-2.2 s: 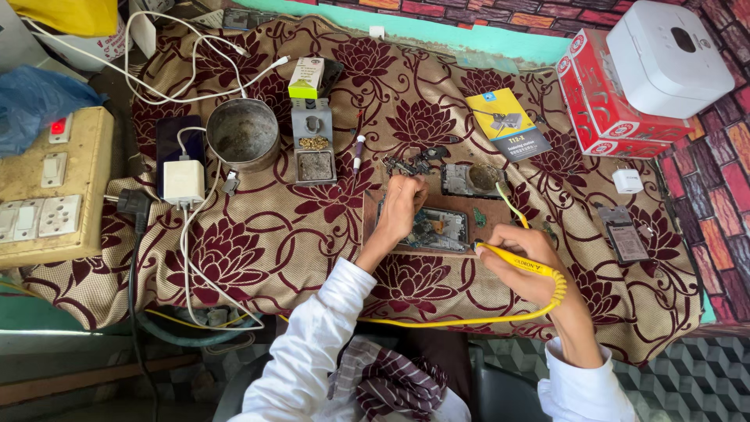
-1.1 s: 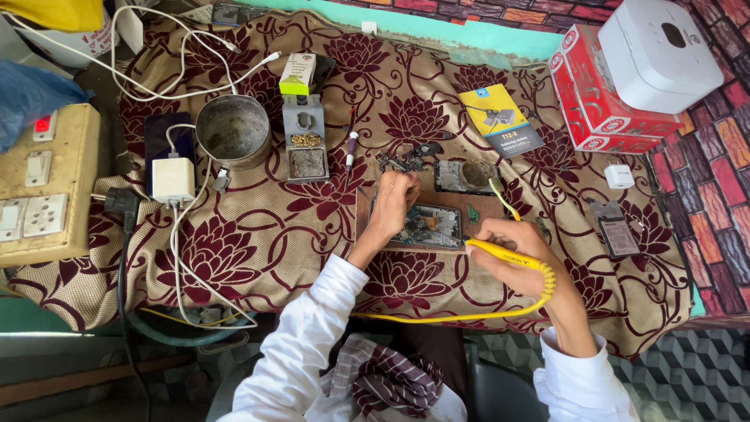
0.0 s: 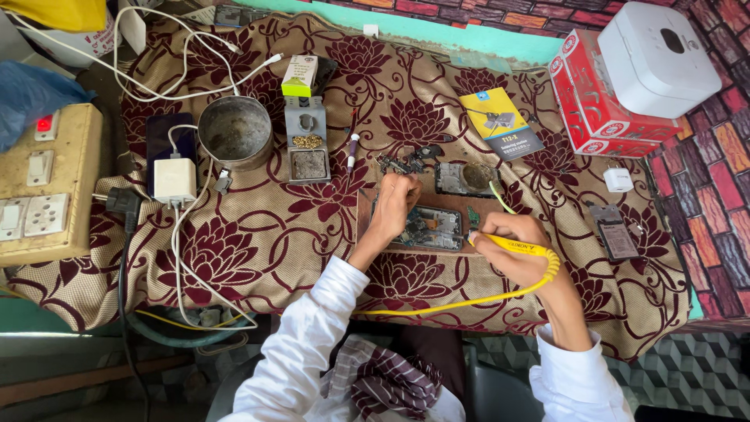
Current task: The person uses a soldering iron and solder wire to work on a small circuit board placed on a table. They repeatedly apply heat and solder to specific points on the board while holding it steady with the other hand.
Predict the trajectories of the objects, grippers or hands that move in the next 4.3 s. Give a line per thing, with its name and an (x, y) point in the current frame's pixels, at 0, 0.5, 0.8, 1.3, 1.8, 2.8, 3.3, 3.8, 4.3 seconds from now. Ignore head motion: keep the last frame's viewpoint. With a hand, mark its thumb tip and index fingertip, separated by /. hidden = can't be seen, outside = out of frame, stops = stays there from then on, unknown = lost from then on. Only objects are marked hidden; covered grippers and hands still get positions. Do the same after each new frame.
yellow soldering iron: (495, 241) (491, 245) (493, 241) (496, 257) (491, 274) (482, 237) (505, 209) (508, 192) (501, 195)
small green screwdriver with white cap: hidden hidden hidden hidden (392, 178) (382, 193) (382, 193) (383, 194) hidden
left hand: (409, 172)/(399, 200) (410, 175)/(402, 198) (407, 172)/(396, 201) (400, 169)/(397, 199) (391, 170)/(386, 205) (381, 174)/(377, 202) (382, 174)/(378, 200) (384, 175)/(378, 200) (381, 175)/(396, 193)
right hand: (476, 239)/(493, 250) (471, 249)/(485, 256) (476, 239)/(490, 251) (481, 256)/(491, 264) (525, 379)/(526, 354) (526, 306)/(504, 277) (544, 256)/(522, 211) (554, 236)/(539, 243) (550, 248)/(550, 252)

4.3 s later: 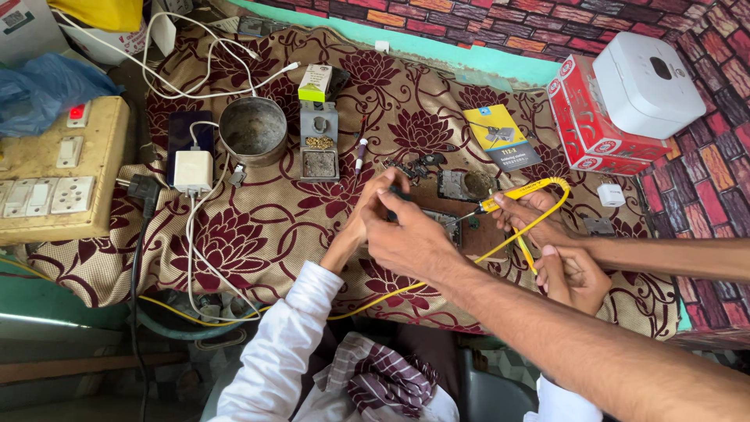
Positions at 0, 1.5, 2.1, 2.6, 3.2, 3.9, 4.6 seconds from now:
small green screwdriver with white cap: hidden (420, 231) (366, 217) (398, 227) (592, 330) (595, 399) (506, 318)
left hand: (389, 172)/(402, 192) (373, 191)/(368, 190) (357, 181)/(352, 191) (351, 180)/(351, 191) stops
right hand: (546, 252)/(545, 256) (420, 283)/(404, 269) (382, 246)/(385, 243) (399, 258)/(395, 235) (517, 222)/(516, 220) (523, 258)/(520, 241) (519, 185)/(526, 179)

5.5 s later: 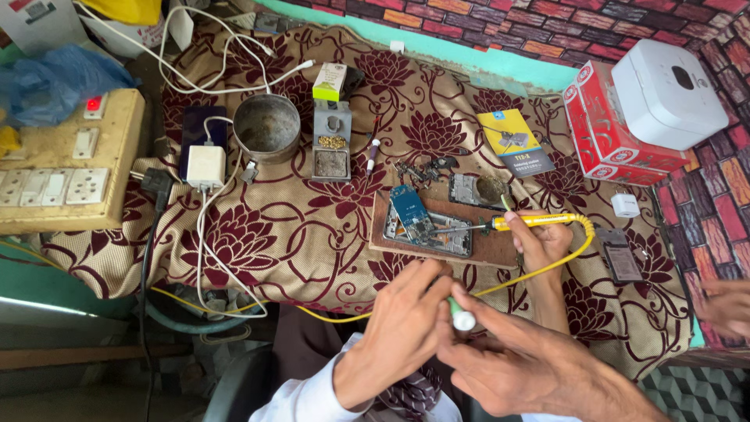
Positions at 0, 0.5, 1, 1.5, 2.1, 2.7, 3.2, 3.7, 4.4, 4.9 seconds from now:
yellow soldering iron: (511, 223) (513, 234) (511, 237) stops
small green screwdriver with white cap: (458, 313) (371, 214) (379, 220) (383, 219) stops
left hand: (445, 306)/(449, 288) (386, 204)/(390, 213) (392, 217)/(393, 224) (385, 215)/(378, 206) (392, 217)/(386, 215) (389, 212)/(390, 210) (390, 213)/(391, 210) (382, 208)/(387, 206) stops
right hand: (511, 217)/(516, 215) (507, 229)/(506, 232) (507, 230)/(506, 235) (507, 232)/(507, 240) stops

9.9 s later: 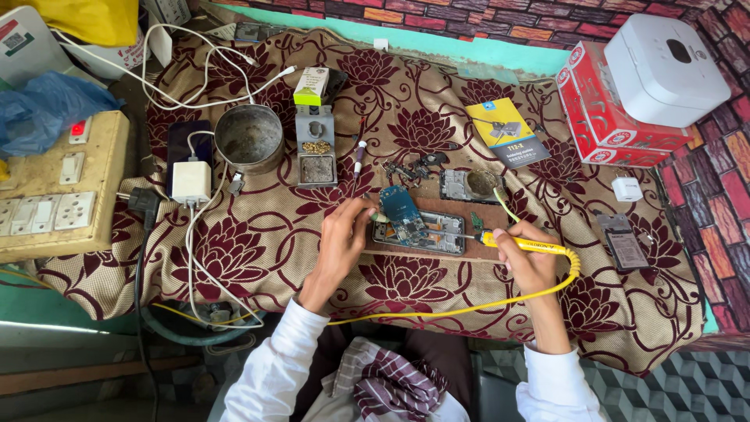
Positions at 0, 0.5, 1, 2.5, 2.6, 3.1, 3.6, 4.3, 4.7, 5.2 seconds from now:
small green screwdriver with white cap: (377, 217) (376, 216) (378, 216) (378, 215) (378, 216) (377, 215) (376, 214) (377, 218) (381, 216) (387, 184)
left hand: (368, 211)/(374, 205) (367, 212)/(374, 208) (369, 212)/(374, 207) (369, 210)/(374, 205) (368, 210)/(374, 205) (368, 209)/(374, 205) (367, 208)/(371, 205) (367, 212)/(372, 208) (373, 210)/(378, 208) (384, 176)/(386, 176)

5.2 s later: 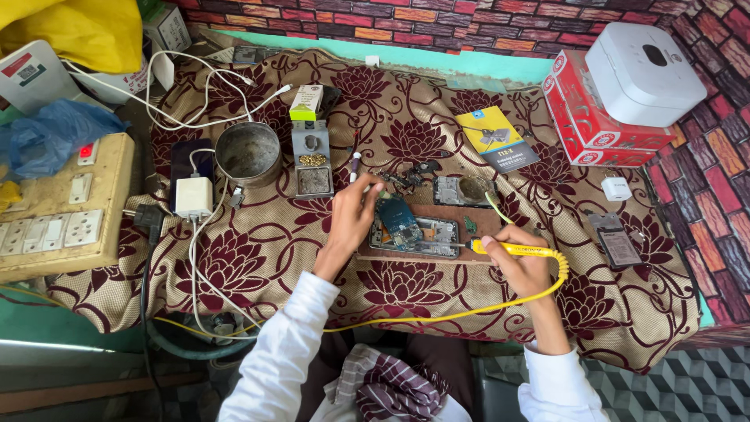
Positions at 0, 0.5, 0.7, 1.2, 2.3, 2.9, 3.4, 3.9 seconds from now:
small green screwdriver with white cap: (382, 193) (384, 197) (375, 201) (373, 212) (381, 226) stops
blue circuit board: (397, 222) (398, 227) (395, 230) (392, 234) (394, 237) stops
left hand: (379, 186)/(380, 185) (381, 189)/(381, 191) (373, 196)/(375, 200) (372, 208)/(373, 209) (381, 226)/(378, 226) (375, 221)/(376, 219) stops

